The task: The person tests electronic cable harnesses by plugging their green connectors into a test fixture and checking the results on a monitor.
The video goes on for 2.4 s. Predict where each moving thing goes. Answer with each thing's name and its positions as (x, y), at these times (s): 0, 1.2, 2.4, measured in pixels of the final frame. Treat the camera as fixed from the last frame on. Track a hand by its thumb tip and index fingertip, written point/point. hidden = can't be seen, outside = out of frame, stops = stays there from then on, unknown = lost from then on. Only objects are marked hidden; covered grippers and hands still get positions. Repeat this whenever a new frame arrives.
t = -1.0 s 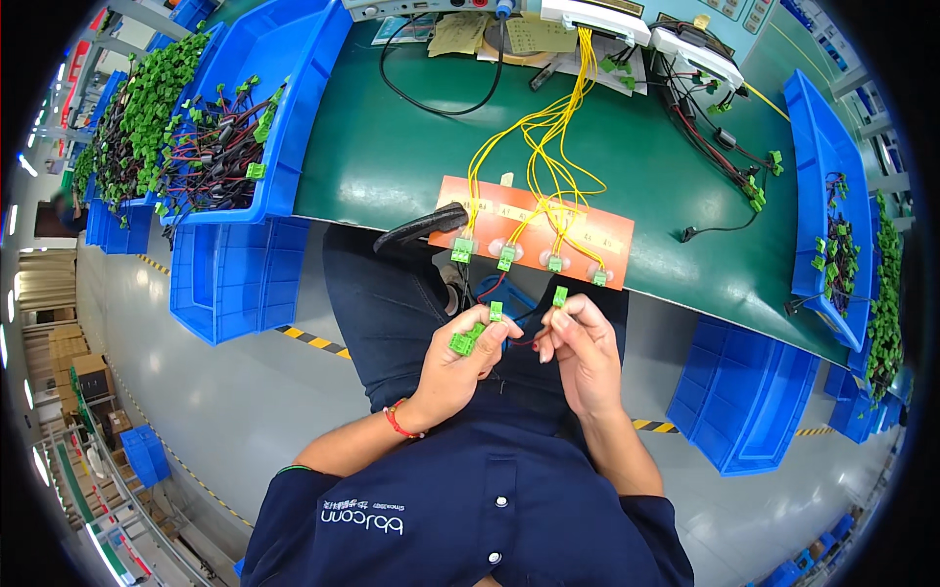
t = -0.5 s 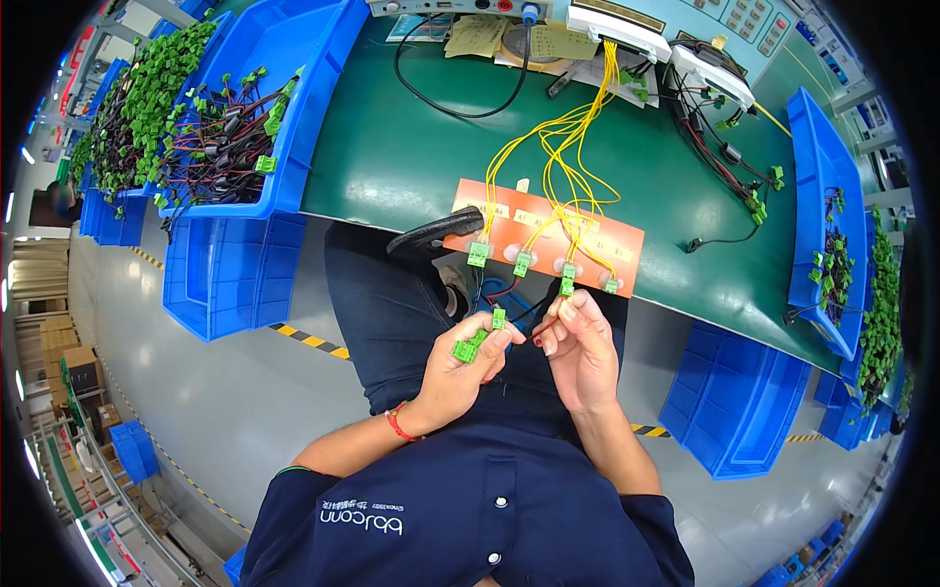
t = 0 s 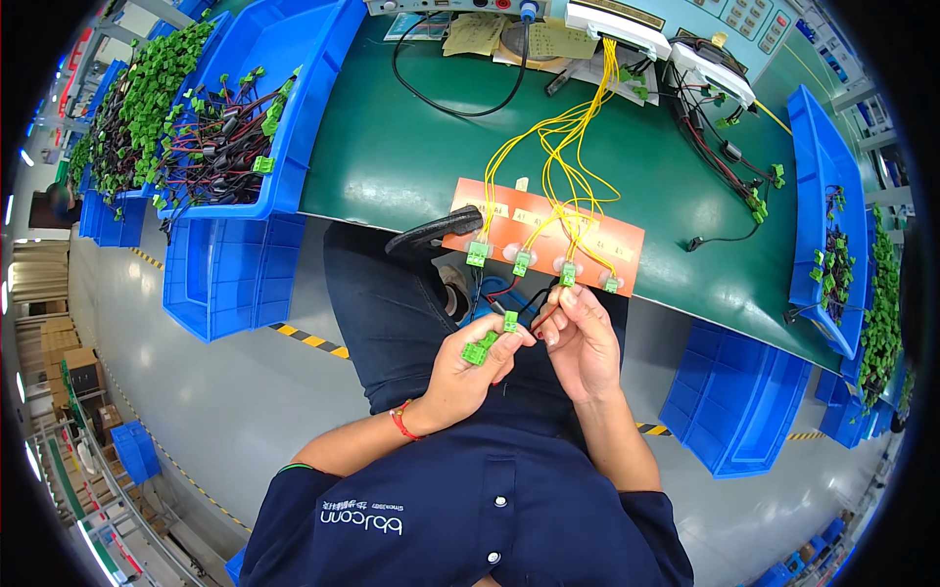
left hand: (516, 334)/(528, 342) (603, 303)/(618, 308) (472, 276)/(493, 272)
right hand: (574, 292)/(559, 296) (617, 314)/(604, 318) (568, 320)/(539, 330)

